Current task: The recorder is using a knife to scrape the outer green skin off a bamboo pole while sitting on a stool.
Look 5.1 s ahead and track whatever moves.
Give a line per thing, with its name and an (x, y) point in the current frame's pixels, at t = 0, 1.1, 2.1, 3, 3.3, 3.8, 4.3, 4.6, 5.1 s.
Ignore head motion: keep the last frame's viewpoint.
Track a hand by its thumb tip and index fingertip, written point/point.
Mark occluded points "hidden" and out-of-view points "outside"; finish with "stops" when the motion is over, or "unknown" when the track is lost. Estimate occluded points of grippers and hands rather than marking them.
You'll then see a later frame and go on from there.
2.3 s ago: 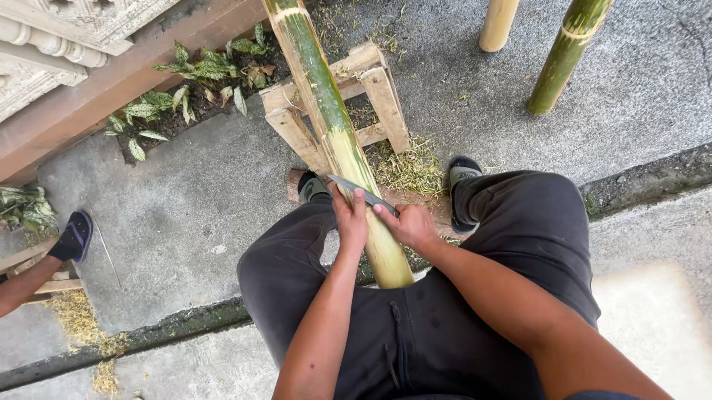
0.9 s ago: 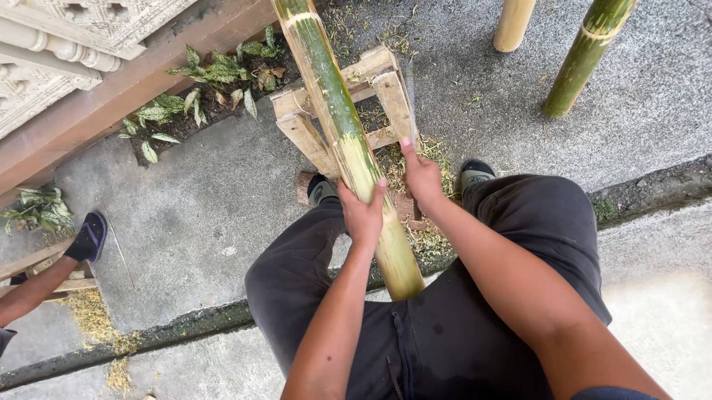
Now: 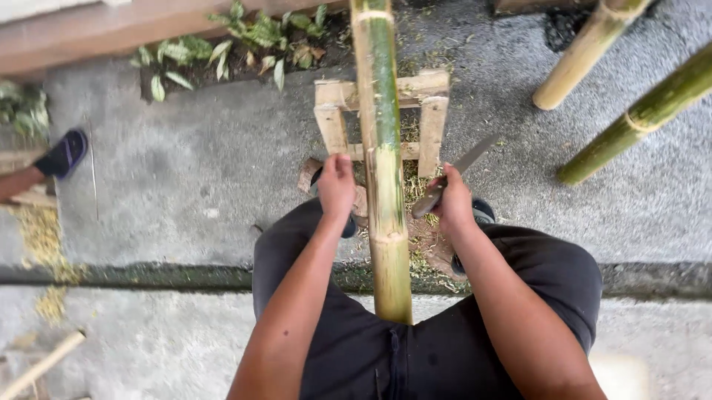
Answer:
partly scraped bamboo pole: (382, 156) (399, 144) (387, 129) stops
straight scraping knife: (453, 174) (454, 191) (417, 222) (418, 217) (418, 203) (417, 198) (417, 193) stops
left hand: (348, 156)/(342, 156) (376, 192)/(371, 182) (363, 192)/(395, 212) (367, 190)/(400, 214) (366, 175)/(399, 198) (366, 170)/(401, 190) (365, 167)/(402, 187) (360, 165)/(398, 186) (361, 165)/(398, 178)
right hand: (447, 167)/(438, 181) (438, 199)/(445, 215) (390, 237)/(434, 234) (394, 233)/(437, 230) (391, 216)/(435, 215) (392, 210)/(436, 209) (391, 205)/(435, 203) stops

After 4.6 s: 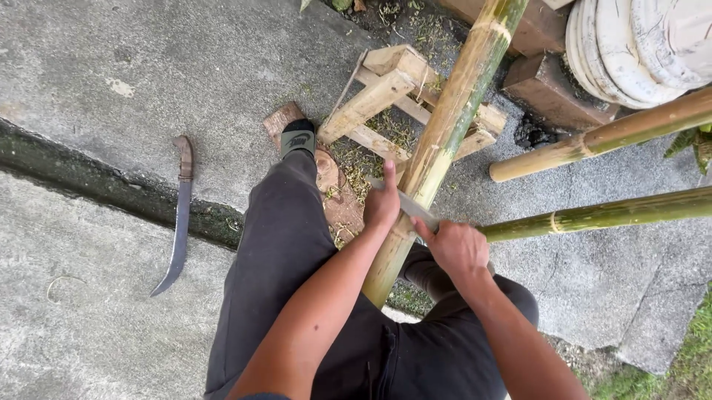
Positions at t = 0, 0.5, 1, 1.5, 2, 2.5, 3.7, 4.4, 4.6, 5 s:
straight scraping knife: (428, 220) (430, 221) (430, 220) (433, 210) (436, 211) (432, 216) (433, 196) (437, 196) (436, 189) (441, 180)
left hand: (389, 164)/(397, 200) (388, 164)/(398, 192) (389, 162)/(400, 196) (393, 158)/(401, 195) (396, 153)/(404, 189) (399, 159)/(402, 198) (396, 141)/(400, 178) (398, 142)/(401, 179) (398, 135)/(403, 173) (402, 122)/(409, 164)
right hand: (415, 222)/(445, 241) (414, 224)/(445, 244) (413, 223)/(443, 244) (417, 215)/(447, 235) (420, 210)/(451, 230) (420, 214)/(450, 236) (419, 200)/(452, 218) (422, 198)/(454, 220) (422, 191)/(454, 212) (425, 181)/(458, 205)

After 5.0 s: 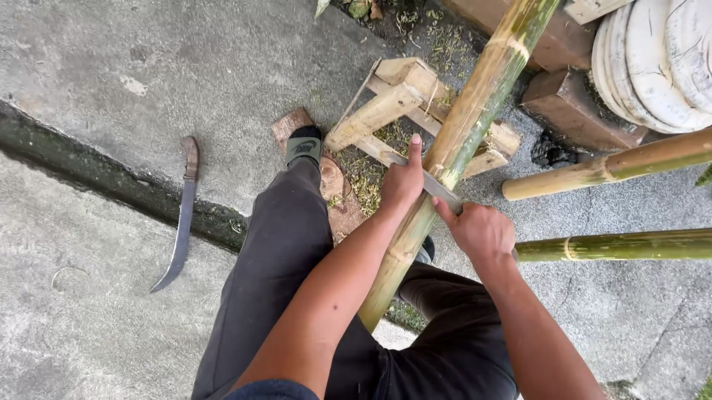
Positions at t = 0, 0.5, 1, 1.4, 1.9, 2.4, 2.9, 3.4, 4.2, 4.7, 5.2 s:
straight scraping knife: (451, 200) (461, 179) (461, 179) (458, 193) (468, 184) (467, 186) (463, 189) (464, 202) (442, 227) (436, 241) (435, 243)
left hand: (415, 138)/(419, 180) (428, 116)/(425, 154) (427, 120)/(429, 165) (428, 134)/(429, 175) (437, 124)/(430, 164) (438, 127)/(435, 169) (433, 136)/(431, 176) (438, 145)/(432, 185) (408, 174)/(407, 210) (399, 184)/(401, 223) (400, 187)/(401, 221)
right hand: (434, 200)/(466, 227) (445, 182)/(473, 209) (447, 182)/(474, 214) (445, 196)/(474, 222) (454, 188)/(482, 216) (452, 189)/(480, 215) (449, 194)/(477, 222) (451, 205)/(478, 228) (426, 233)/(460, 258) (419, 245)/(451, 265) (419, 248)/(452, 267)

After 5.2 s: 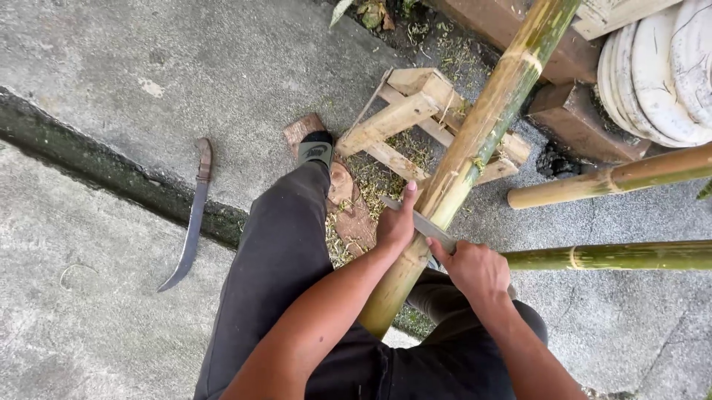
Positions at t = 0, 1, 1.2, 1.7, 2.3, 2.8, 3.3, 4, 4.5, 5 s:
partly scraped bamboo pole: (462, 167) (462, 167) (462, 167) (462, 167) (462, 167) (458, 210) (465, 233) (449, 227) stops
straight scraping knife: (445, 240) (456, 225) (465, 198) (466, 206) (470, 174) (514, 239) (494, 273) (424, 292) (426, 289) (427, 273)
left hand: (411, 185)/(412, 219) (424, 165)/(425, 192) (434, 150)/(433, 186) (436, 150)/(429, 184) (440, 116)/(443, 162) (448, 250)/(418, 240) (428, 234)/(421, 226) (379, 222)/(395, 242) (374, 221)/(398, 243) (377, 219)/(394, 248)
right hand: (429, 244)/(461, 264) (441, 227)/(475, 248) (450, 201)/(480, 229) (451, 207)/(483, 236) (455, 177)/(487, 214) (497, 235)/(494, 254) (484, 259)/(480, 277) (401, 299)/(435, 317) (402, 292)/(438, 313) (405, 283)/(438, 299)

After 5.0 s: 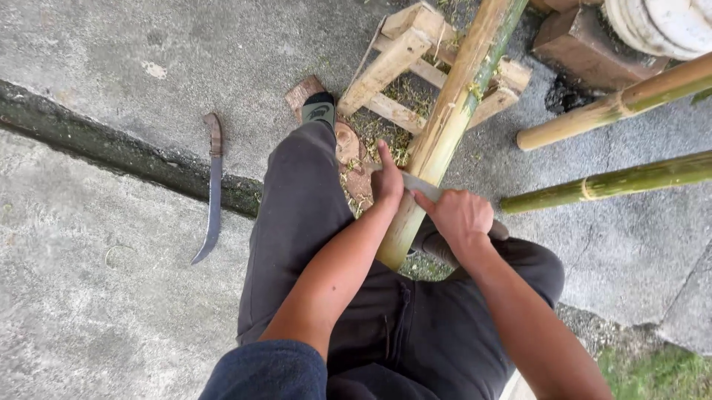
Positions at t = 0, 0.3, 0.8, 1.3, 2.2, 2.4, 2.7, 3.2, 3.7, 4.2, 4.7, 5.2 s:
straight scraping knife: (435, 194) (437, 201) (440, 195) (440, 196) (440, 184) (441, 185) (443, 172) (442, 173) (442, 171) (450, 175) (453, 152) (457, 127)
left hand: (381, 150)/(402, 182) (385, 149)/(407, 181) (388, 140)/(406, 177) (389, 137)/(406, 175) (389, 130)/(408, 168) (390, 128)/(408, 166) (392, 119)/(411, 157) (392, 120)/(411, 154) (390, 120)/(416, 151) (396, 124)/(414, 160) (399, 102)/(420, 136) (402, 69)/(417, 113)
right hand: (413, 201)/(448, 215) (415, 204)/(451, 222) (417, 196)/(453, 216) (419, 197)/(454, 217) (419, 184)/(455, 206) (420, 185)/(454, 207) (422, 171)/(457, 195) (420, 173)/(457, 196) (420, 168)/(455, 194) (426, 174)/(464, 197) (432, 153)/(472, 183) (433, 125)/(472, 149)

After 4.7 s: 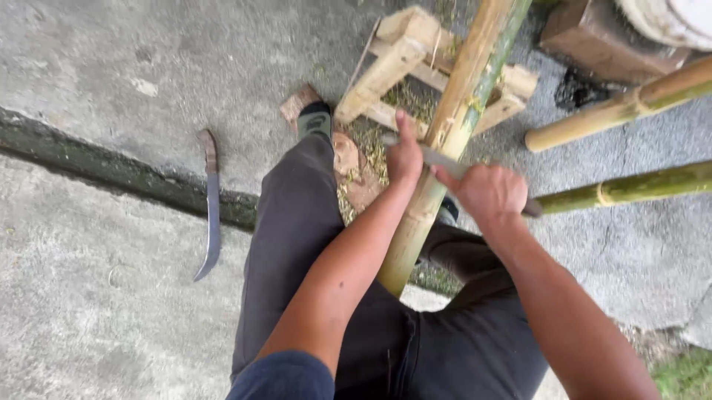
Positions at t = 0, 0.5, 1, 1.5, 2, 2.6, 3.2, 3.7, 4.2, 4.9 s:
straight scraping knife: (458, 170) (462, 143) (459, 170) (462, 152) (471, 125) (460, 162) (440, 212) (435, 210) (439, 200) (439, 209)
left hand: (400, 118)/(424, 150) (403, 82)/(420, 125) (404, 113)/(417, 150) (409, 90)/(428, 135) (409, 66)/(429, 110) (427, 133)/(435, 141) (381, 171)/(403, 171) (383, 151)/(406, 180) (387, 142)/(406, 178) (387, 143)/(405, 179)
right hand: (435, 174)/(478, 204) (435, 145)/(478, 168) (434, 174)/(478, 201) (437, 155)/(479, 180) (445, 129)/(488, 163) (457, 170)/(463, 202) (421, 215)/(456, 230) (413, 214)/(451, 231) (416, 202)/(454, 219) (419, 210)/(455, 228)

